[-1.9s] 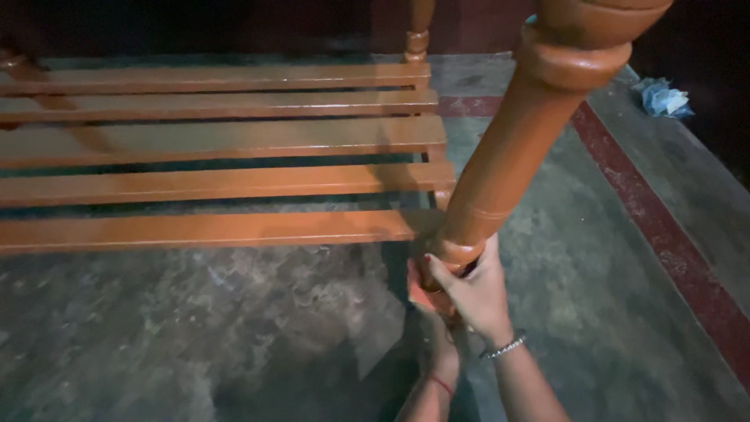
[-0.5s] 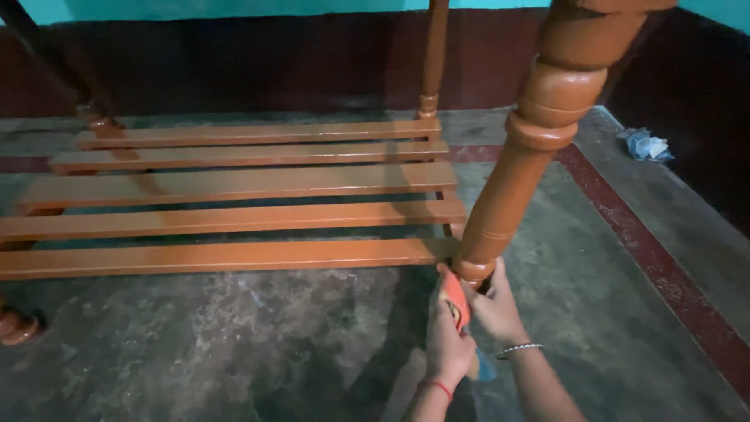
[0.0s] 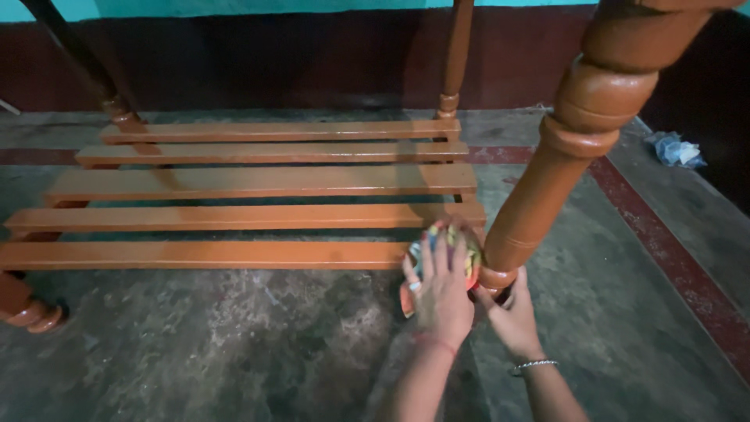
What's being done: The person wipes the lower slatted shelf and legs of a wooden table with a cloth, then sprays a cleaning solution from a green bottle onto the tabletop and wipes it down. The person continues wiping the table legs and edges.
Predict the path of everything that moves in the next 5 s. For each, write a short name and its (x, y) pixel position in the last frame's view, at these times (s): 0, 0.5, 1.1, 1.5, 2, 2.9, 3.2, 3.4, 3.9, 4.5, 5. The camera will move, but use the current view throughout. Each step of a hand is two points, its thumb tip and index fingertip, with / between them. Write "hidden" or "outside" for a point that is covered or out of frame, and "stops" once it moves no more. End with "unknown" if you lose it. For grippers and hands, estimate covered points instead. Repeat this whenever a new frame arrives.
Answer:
multicolored striped cloth: (445, 256) (400, 256) (393, 235) (349, 249) (252, 248) (370, 210) (274, 205) (341, 197) (274, 209) (308, 247) (199, 236)
left hand: (459, 291)/(456, 244) (398, 278)/(419, 248) (408, 270)/(412, 228) (362, 276)/(370, 246) (274, 251)/(276, 222) (368, 219)/(382, 207) (289, 209)/(289, 207) (347, 212)/(354, 204) (297, 219)/(299, 202) (325, 272)/(354, 248) (216, 266)/(221, 240)
right hand: (474, 286)/(499, 253) (472, 286)/(494, 255) (459, 319)/(517, 277) (402, 306)/(404, 250) (415, 310)/(414, 243) (419, 313)/(422, 240) (423, 315)/(424, 242) (418, 319)/(420, 244) (414, 318)/(417, 245) (435, 286)/(455, 243) (359, 295)/(382, 235)

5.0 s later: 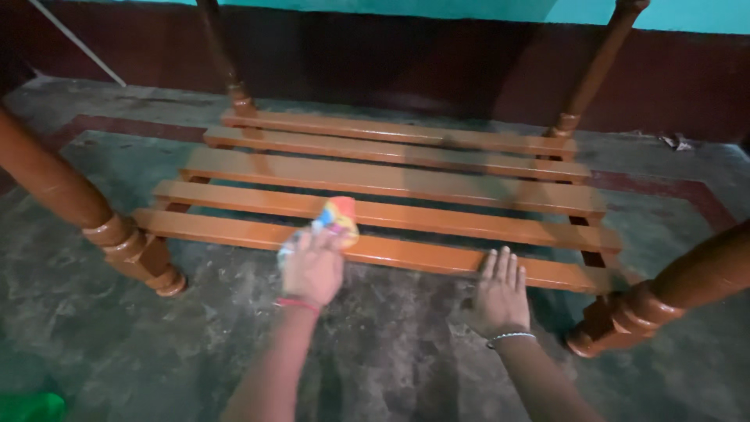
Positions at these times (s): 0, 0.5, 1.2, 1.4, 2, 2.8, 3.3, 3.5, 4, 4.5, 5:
multicolored striped cloth: (328, 226) (409, 243) (455, 240) (487, 243) (358, 227) (411, 220) (356, 209) (315, 207) (354, 232) (321, 227) (267, 247)
left hand: (340, 256)/(347, 233) (413, 270)/(424, 254) (475, 261)/(483, 250) (496, 269)/(507, 256) (365, 248)/(368, 229) (437, 223)/(443, 197) (358, 220)/(374, 208) (322, 215)/(327, 207) (364, 261)/(378, 243) (335, 248)/(341, 228) (295, 260)/(298, 237)
right hand: (469, 305)/(499, 248) (447, 318)/(448, 249) (498, 314)/(525, 257) (501, 321)/(526, 262) (428, 302)/(436, 230) (422, 301)/(435, 263) (427, 301)/(436, 243) (434, 303)/(440, 244) (436, 295)/(449, 243) (411, 283)/(417, 239) (373, 292)/(376, 253)

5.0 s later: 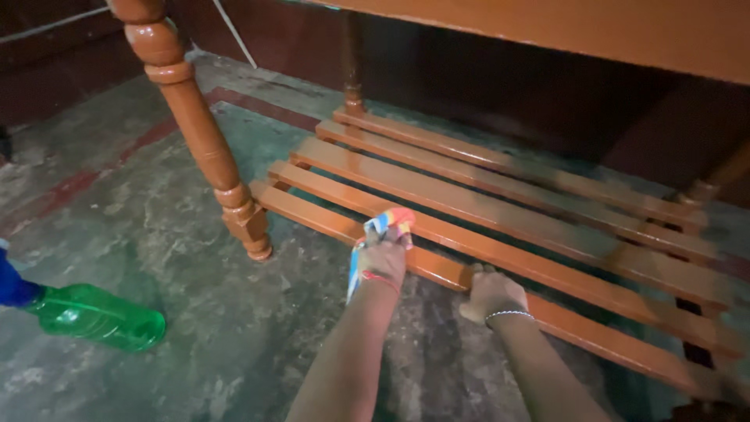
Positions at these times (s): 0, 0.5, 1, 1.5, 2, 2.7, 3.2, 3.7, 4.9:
multicolored striped cloth: (382, 232) (422, 239) (367, 206) (451, 242) (428, 237) (369, 211) (329, 192) (439, 223) (335, 197)
left hand: (403, 251)/(410, 231) (438, 266)/(452, 251) (377, 229)/(393, 214) (465, 267)/(480, 254) (426, 269)/(444, 254) (376, 235)/(386, 220) (328, 221)/(343, 205) (462, 238)/(473, 228) (344, 219)/(348, 207)
right hand: (470, 303)/(479, 267) (478, 303)/(485, 268) (494, 302)/(516, 278) (496, 307)/(502, 268) (488, 305)/(504, 264) (462, 294)/(500, 255) (431, 294)/(444, 235) (419, 291)/(439, 245) (422, 303)/(446, 243)

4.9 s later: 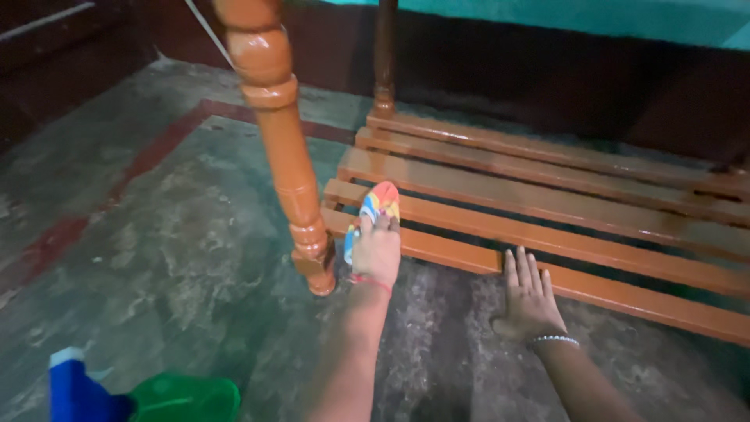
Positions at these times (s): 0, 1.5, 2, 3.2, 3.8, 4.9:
multicolored striped cloth: (375, 211) outside (155, 58) outside outside outside
left hand: (390, 235)/(390, 220) (215, 42)/outside (229, 114)/(190, 31) outside outside (181, 60)/outside
right hand: (498, 317)/(513, 248) outside (206, 19)/(236, 2) outside (222, 40)/outside (205, 39)/outside

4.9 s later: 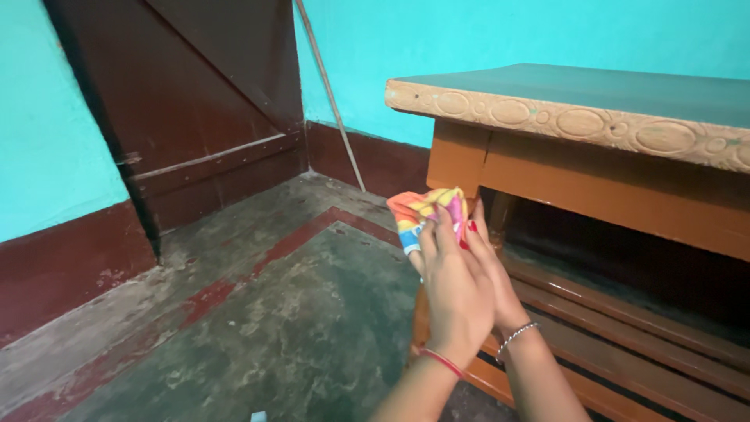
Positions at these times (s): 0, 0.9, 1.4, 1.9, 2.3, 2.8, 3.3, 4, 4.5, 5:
multicolored striped cloth: (427, 217) (489, 268) (479, 225) (482, 266) (467, 226) (448, 244) (428, 231) (451, 250) (451, 240) (472, 252)
left hand: (468, 251)/(439, 207) (435, 221)/(447, 219) (436, 225)/(456, 217) (436, 238)/(439, 233) (416, 235)/(451, 234) (405, 227)/(450, 236) (405, 232)/(434, 232) (405, 233)/(440, 226) (408, 232)/(445, 233) (404, 238)/(460, 248)
right hand: (470, 235)/(466, 202) (498, 243)/(524, 229) (451, 222)/(489, 200) (461, 229)/(452, 209) (439, 216)/(463, 211) (437, 240)/(460, 219) (415, 230)/(412, 204) (463, 277)/(462, 229) (428, 242)/(449, 228) (434, 252)/(441, 232)

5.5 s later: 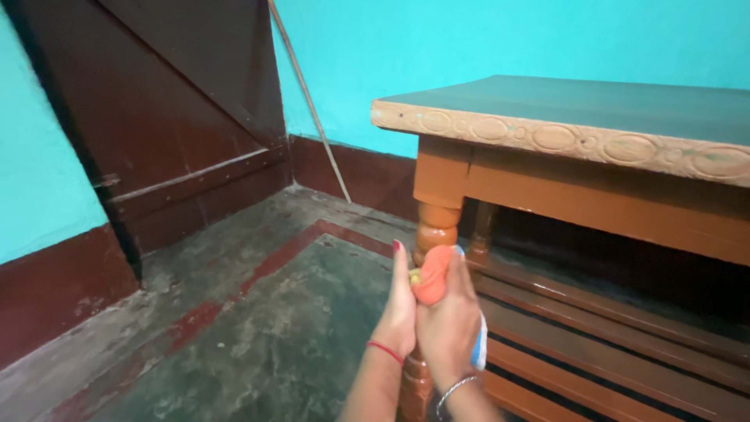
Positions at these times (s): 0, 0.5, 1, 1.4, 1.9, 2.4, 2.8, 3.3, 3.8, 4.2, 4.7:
multicolored striped cloth: (438, 277) (446, 296) (412, 273) (422, 292) (428, 268) (441, 336) (447, 326) (444, 302) (452, 306) (446, 302) (413, 273)
left hand: (397, 247)/(449, 257) (389, 246)/(431, 247) (375, 273)/(368, 251) (431, 298)/(407, 267) (466, 288)/(415, 253) (462, 270)/(415, 239) (451, 291)/(412, 252) (450, 315)/(440, 289) (427, 298)/(417, 281) (444, 301)/(417, 270) (426, 272)/(383, 249)
right hand: (423, 280)/(452, 249) (431, 292)/(426, 256) (397, 282)/(422, 254) (496, 267)/(441, 270) (494, 280)/(441, 289) (499, 290)/(453, 290) (495, 293)/(448, 291) (476, 287)/(437, 283) (482, 298)/(468, 286) (450, 305)/(434, 298) (461, 279)/(428, 268)

